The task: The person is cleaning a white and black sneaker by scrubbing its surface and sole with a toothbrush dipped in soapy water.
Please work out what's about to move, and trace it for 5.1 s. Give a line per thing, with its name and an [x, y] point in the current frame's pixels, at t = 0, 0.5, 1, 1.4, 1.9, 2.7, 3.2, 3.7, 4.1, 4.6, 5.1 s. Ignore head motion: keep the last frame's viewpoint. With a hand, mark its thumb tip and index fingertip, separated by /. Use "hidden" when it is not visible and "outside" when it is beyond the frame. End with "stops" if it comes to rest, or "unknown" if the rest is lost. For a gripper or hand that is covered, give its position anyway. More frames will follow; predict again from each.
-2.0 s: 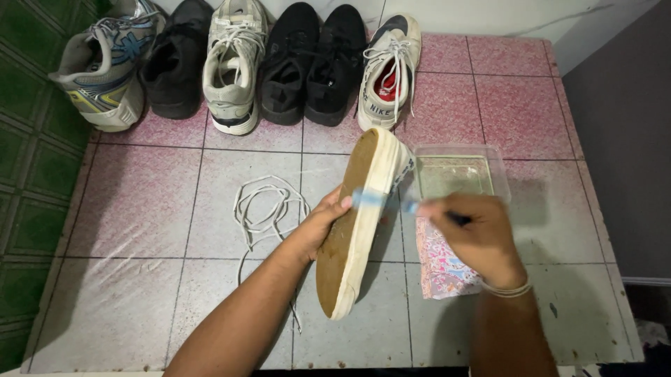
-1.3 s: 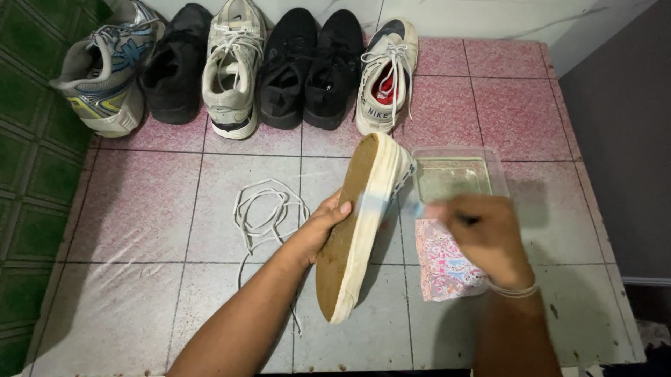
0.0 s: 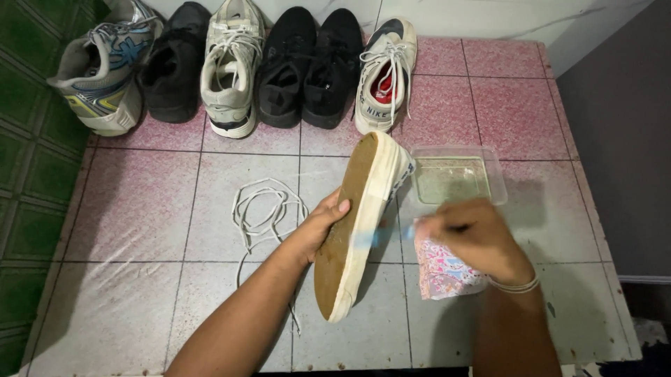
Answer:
white and black unlaced sneaker with brown sole: [358, 223] [356, 223] [357, 223] [357, 224] [356, 221] [355, 221] [353, 217] [350, 212] [349, 211] [342, 208] [343, 209]
blue toothbrush: [410, 232] [406, 240] [413, 223] [424, 193] [411, 201] [401, 236] [401, 244] [405, 239] [403, 218] [406, 216] [400, 238]
left hand: [351, 201]/[360, 181] [350, 200]/[360, 181] [352, 200]/[360, 181] [353, 200]/[368, 181] [354, 197]/[366, 177] [358, 191]/[367, 175] [347, 198]/[364, 175] [343, 196]/[350, 170] [338, 195]/[340, 170] [336, 184]/[347, 162] [333, 190]/[352, 173]
right hand: [423, 230]/[418, 233] [414, 237]/[407, 237] [434, 228]/[422, 228] [436, 197]/[432, 200] [426, 203]/[416, 206] [419, 235]/[404, 239] [416, 243]/[407, 245] [421, 240]/[411, 246] [415, 220]/[409, 214] [421, 219]/[412, 216] [411, 237]/[403, 243]

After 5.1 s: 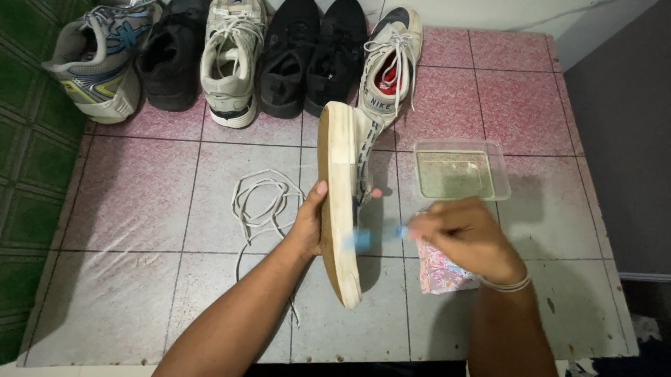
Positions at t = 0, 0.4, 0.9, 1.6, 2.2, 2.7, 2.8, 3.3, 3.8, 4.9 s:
white and black unlaced sneaker with brown sole: [344, 202] [345, 206] [341, 207] [331, 212] [325, 204] [330, 199] [330, 200] [334, 196] [348, 215] [351, 220]
blue toothbrush: [402, 232] [394, 218] [388, 218] [370, 212] [466, 165] [459, 185] [458, 185] [431, 183] [392, 220] [388, 196]
left hand: [334, 183]/[353, 166] [330, 177]/[369, 177] [316, 189]/[363, 189] [302, 187]/[345, 180] [295, 181]/[336, 174] [298, 175]/[342, 168] [299, 175]/[341, 168] [303, 170]/[341, 157] [334, 180]/[342, 171] [341, 163]/[343, 167]
right hand: [413, 232]/[405, 238] [408, 219]/[400, 217] [401, 220]/[395, 217] [383, 214]/[378, 225] [471, 175]/[473, 173] [462, 191]/[463, 189] [462, 192]/[463, 191] [440, 192]/[439, 182] [397, 221]/[398, 218] [405, 180]/[416, 196]

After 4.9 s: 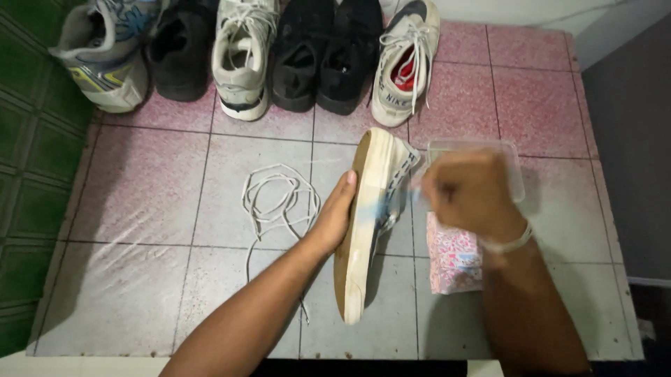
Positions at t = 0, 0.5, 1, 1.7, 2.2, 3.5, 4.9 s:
white and black unlaced sneaker with brown sole: [367, 220] [366, 218] [366, 220] [365, 219] [364, 218] [365, 217] [340, 220]
blue toothbrush: [407, 197] [407, 209] [396, 234] [414, 212] [407, 222] [413, 195] [390, 202]
left hand: [361, 162]/[358, 164] [359, 165]/[358, 163] [356, 164]/[358, 160] [354, 163]/[353, 161] [357, 160]/[352, 162] [351, 168]/[357, 164] [326, 160]/[372, 183]
right hand: [425, 181]/[435, 198] [422, 198]/[430, 209] [412, 224]/[402, 232] [441, 218]/[437, 225] [439, 204]/[439, 214] [443, 199]/[434, 207] [404, 200]/[388, 201]

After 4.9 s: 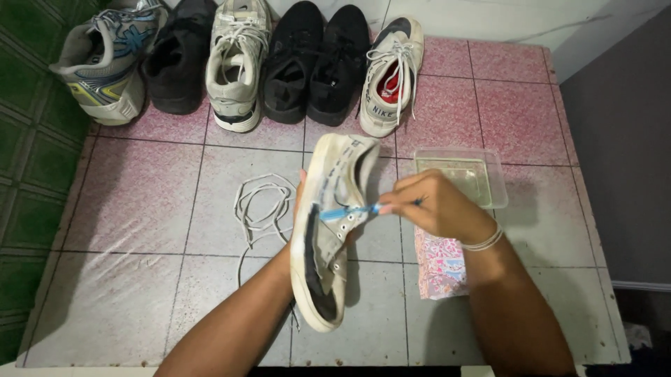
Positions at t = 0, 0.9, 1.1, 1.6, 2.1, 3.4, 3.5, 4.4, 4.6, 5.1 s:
white and black unlaced sneaker with brown sole: [327, 227] [320, 227] [321, 225] [317, 226] [321, 229] [342, 224] stops
blue toothbrush: [372, 208] [367, 216] [368, 196] [353, 211] [350, 229] [373, 251] [381, 199] [385, 221] [391, 192] [395, 176]
left hand: [312, 169]/[357, 191] [292, 177]/[345, 204] [300, 174]/[350, 200] [293, 177]/[339, 206] [301, 177]/[354, 204] [326, 166]/[349, 185] [323, 164]/[348, 185] [329, 171]/[342, 184] [329, 172]/[347, 183] [330, 170]/[349, 181]
right hand: [386, 206]/[370, 208] [381, 212]/[369, 221] [385, 192]/[371, 202] [364, 212]/[363, 221] [366, 223]/[350, 226] [385, 244]/[378, 258] [391, 206]/[394, 210] [403, 217]/[392, 228] [413, 203]/[418, 212] [403, 183]/[397, 177]

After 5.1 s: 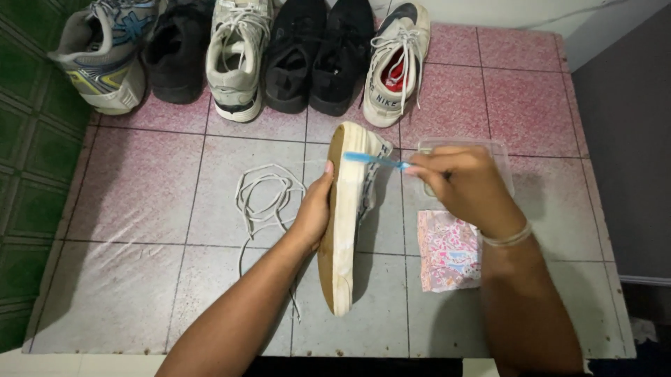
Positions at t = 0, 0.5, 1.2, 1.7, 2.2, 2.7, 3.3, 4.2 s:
white and black unlaced sneaker with brown sole: [346, 215] [346, 214] [348, 217] [350, 216] [352, 221] [354, 228] [351, 224] [340, 224]
blue toothbrush: [399, 164] [404, 158] [399, 190] [405, 197] [407, 205] [408, 203] [416, 176] [396, 227]
left hand: [333, 158]/[352, 170] [334, 159]/[349, 169] [340, 155]/[342, 165] [347, 162]/[354, 164] [342, 172]/[348, 169] [345, 172]/[348, 173] [345, 165]/[348, 165] [327, 167]/[356, 170]
right hand: [408, 171]/[401, 165] [416, 167]/[404, 158] [414, 188]/[422, 207] [430, 205]/[436, 215] [418, 206]/[434, 221] [419, 207]/[418, 211] [436, 189]/[431, 189] [408, 224]/[410, 239]

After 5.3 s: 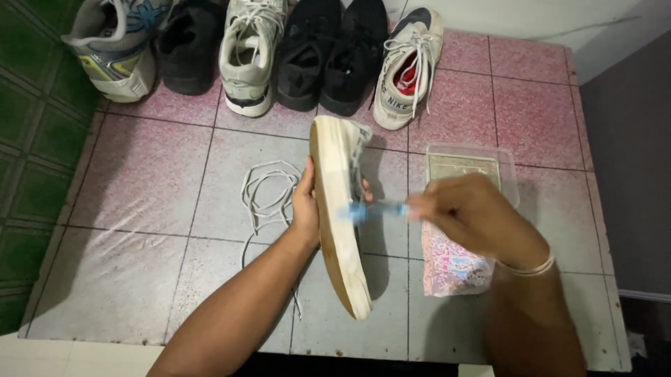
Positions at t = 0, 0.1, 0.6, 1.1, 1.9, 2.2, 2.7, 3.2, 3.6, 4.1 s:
white and black unlaced sneaker with brown sole: [340, 214] [335, 210] [337, 213] [338, 217] [339, 221] [338, 221] [336, 218] [336, 223] [331, 224] [327, 225]
blue toothbrush: [398, 209] [400, 254] [393, 248] [394, 238] [401, 241] [400, 208] [393, 230] [392, 254] [384, 214] [379, 213]
left hand: [309, 153]/[359, 167] [303, 153]/[356, 166] [311, 154]/[358, 167] [306, 157]/[361, 171] [311, 161]/[364, 176] [311, 162]/[363, 173] [308, 160]/[362, 170] [313, 163]/[366, 183] [308, 168]/[356, 182] [318, 160]/[360, 184]
right hand: [413, 209]/[414, 227] [409, 253]/[427, 263] [404, 243]/[409, 263] [415, 232]/[415, 253] [418, 229]/[399, 238] [416, 212]/[404, 216] [412, 227]/[396, 240] [402, 251]/[395, 261] [406, 217]/[393, 227] [398, 216]/[385, 222]

